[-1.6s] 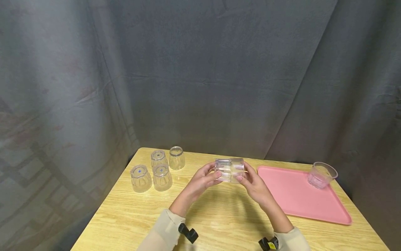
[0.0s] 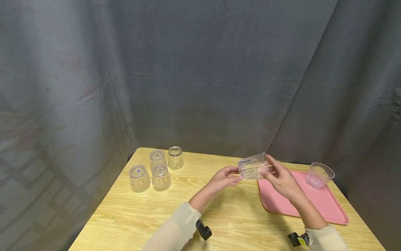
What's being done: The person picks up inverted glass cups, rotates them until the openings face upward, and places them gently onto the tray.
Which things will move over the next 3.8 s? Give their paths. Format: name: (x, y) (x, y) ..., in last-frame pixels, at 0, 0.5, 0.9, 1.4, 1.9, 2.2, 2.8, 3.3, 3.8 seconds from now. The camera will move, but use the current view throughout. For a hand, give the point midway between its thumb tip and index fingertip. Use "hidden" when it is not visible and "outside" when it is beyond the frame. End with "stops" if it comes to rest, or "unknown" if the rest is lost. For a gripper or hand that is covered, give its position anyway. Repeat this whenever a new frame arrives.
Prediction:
wide faceted clear glass: (253, 167) (265, 166) (273, 167) (281, 169) (289, 172) (294, 175) (302, 180) (311, 184) (317, 186)
left hand: (244, 175) (252, 178) (259, 182) (263, 188) (265, 197) (264, 199) stops
right hand: (268, 164) (280, 165) (288, 165) (296, 168) (304, 170) (308, 171) (314, 176) (323, 181) (331, 184)

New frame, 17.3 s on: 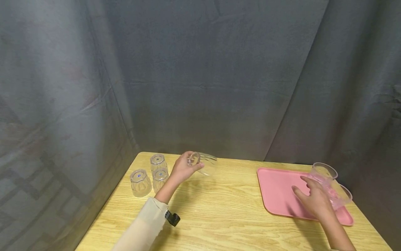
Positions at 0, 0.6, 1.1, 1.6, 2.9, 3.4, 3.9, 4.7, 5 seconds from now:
slim clear glass with round base: (202, 163) (208, 165) (214, 166) (218, 168) (227, 171) (230, 172) (235, 172) (240, 173) (242, 173)
left hand: (200, 159) (205, 161) (210, 162) (214, 164) (223, 168) (226, 169) (231, 170) (234, 170) (236, 171)
right hand: (303, 184) (294, 182) (288, 180) (283, 180) (268, 177) (265, 176) (263, 175) (259, 173) (258, 173)

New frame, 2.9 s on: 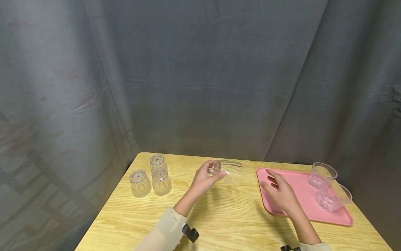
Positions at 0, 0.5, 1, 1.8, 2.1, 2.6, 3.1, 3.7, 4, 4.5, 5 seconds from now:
slim clear glass with round base: (227, 172) (230, 172) (235, 172) (240, 173) (242, 173) (246, 172) (249, 172) (253, 172) (257, 171) (264, 169) (270, 168)
left hand: (223, 168) (226, 169) (230, 170) (234, 170) (236, 171) (239, 170) (242, 170) (247, 173) (251, 174) (259, 180) (265, 187)
right hand: (268, 177) (265, 176) (263, 175) (259, 173) (258, 173) (259, 171) (261, 170) (266, 170) (269, 168) (276, 165) (281, 164)

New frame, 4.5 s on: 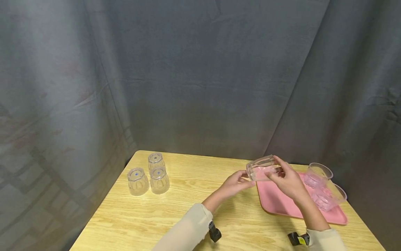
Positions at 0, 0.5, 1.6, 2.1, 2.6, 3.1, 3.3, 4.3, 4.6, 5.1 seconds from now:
slim clear glass with round base: (262, 169) (268, 168) (277, 166) (280, 167) (282, 169) (286, 170) (287, 170) (290, 172) stops
left hand: (256, 179) (262, 186) (265, 197) stops
right hand: (274, 164) (278, 164) (286, 162) (290, 164) (293, 166) (295, 166) stops

